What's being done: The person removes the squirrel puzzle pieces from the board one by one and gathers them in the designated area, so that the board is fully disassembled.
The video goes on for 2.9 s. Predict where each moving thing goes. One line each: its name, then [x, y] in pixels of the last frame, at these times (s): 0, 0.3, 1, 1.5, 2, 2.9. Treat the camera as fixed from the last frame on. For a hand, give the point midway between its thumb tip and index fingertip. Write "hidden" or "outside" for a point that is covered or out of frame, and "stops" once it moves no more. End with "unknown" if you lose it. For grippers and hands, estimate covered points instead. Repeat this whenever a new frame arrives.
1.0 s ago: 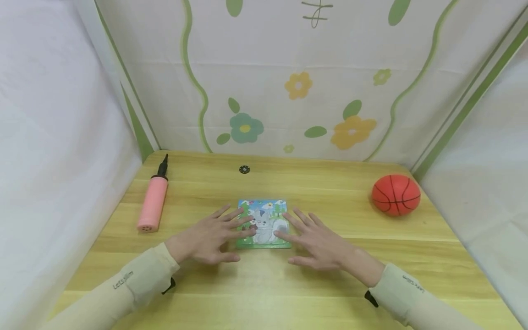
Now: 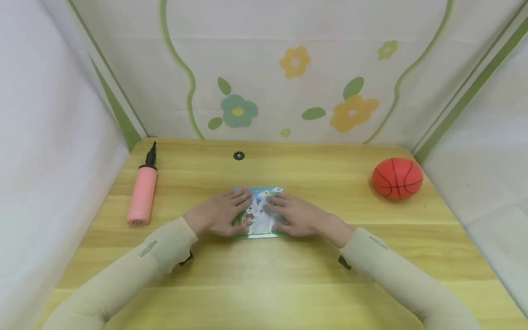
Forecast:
squirrel puzzle board: [258, 213] [257, 214] [253, 226] stops
left hand: [250, 216] [248, 218] [242, 227] [251, 220] stops

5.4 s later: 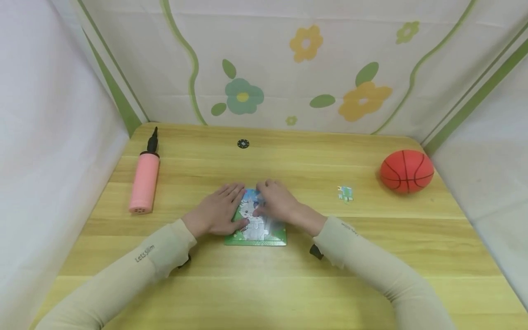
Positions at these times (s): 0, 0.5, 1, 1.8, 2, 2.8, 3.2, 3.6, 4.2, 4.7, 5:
blue sky puzzle piece: [256, 198] [256, 198] [280, 190] [322, 189] stops
green treetop puzzle piece: hidden hidden hidden hidden hidden hidden [239, 200] [239, 198] [254, 192] [298, 194] [296, 194]
right hand: [254, 202] [255, 201] [280, 193] [325, 188] [324, 189] [250, 200] [240, 204] [240, 202] [255, 194] [297, 191] [295, 190]

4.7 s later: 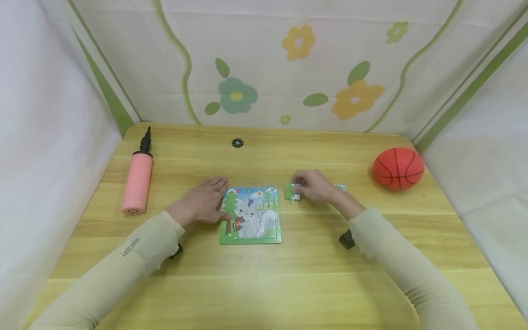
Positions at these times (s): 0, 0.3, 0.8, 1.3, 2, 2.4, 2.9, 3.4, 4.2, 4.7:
squirrel tail puzzle piece: [268, 215] [268, 215] [268, 215] [267, 213] [265, 212] [272, 212] [340, 214] [341, 213] stops
right hand: [292, 189] [289, 188] [287, 188] [263, 212] [261, 218] [271, 216] [340, 216] [342, 213] [270, 203] [248, 213]

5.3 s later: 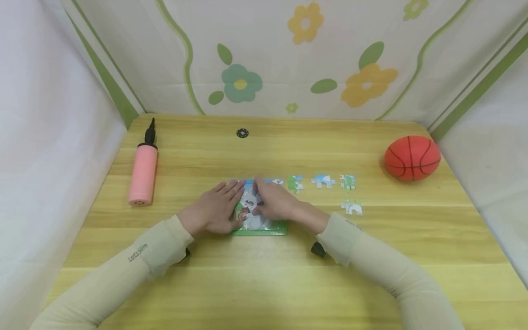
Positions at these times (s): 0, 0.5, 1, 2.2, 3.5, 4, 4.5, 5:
squirrel face puzzle piece: [252, 204] [252, 204] [254, 204] [255, 202] [256, 201] [258, 200] [263, 197] [325, 203]
right hand: [252, 203] [252, 204] [253, 199] [252, 203] [251, 203] [253, 206] [260, 202] [320, 204]

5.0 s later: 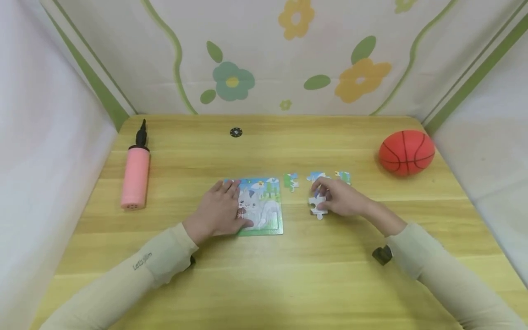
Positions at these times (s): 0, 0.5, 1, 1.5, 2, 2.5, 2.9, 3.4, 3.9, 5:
tree and acorn puzzle piece: hidden hidden hidden [232, 205] [232, 205] [233, 202] [283, 191] [294, 204] hidden hidden
left hand: [245, 207] [245, 207] [245, 205] [231, 201] [231, 202] [231, 202] [231, 203] [230, 203] [246, 204] unknown
right hand: [315, 202] [322, 200] [293, 188] [235, 205] [236, 208] [237, 204] [279, 193] [295, 205] [277, 211] [267, 219]

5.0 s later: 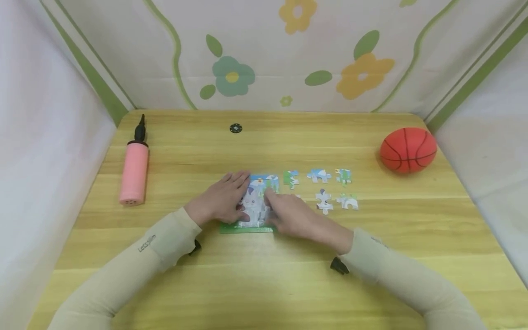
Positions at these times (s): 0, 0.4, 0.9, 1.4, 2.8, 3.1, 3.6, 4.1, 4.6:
tail and grass corner puzzle piece: [268, 217] [313, 218] [358, 233] [357, 234] [357, 231] hidden hidden hidden hidden
squirrel body puzzle piece: [252, 220] [252, 220] [252, 220] [252, 220] [253, 218] [300, 224] [328, 233] [328, 234] hidden
right hand: [266, 216] [313, 216] [358, 229] [351, 224] [257, 219] [299, 225] [327, 233] [327, 231] [284, 217]

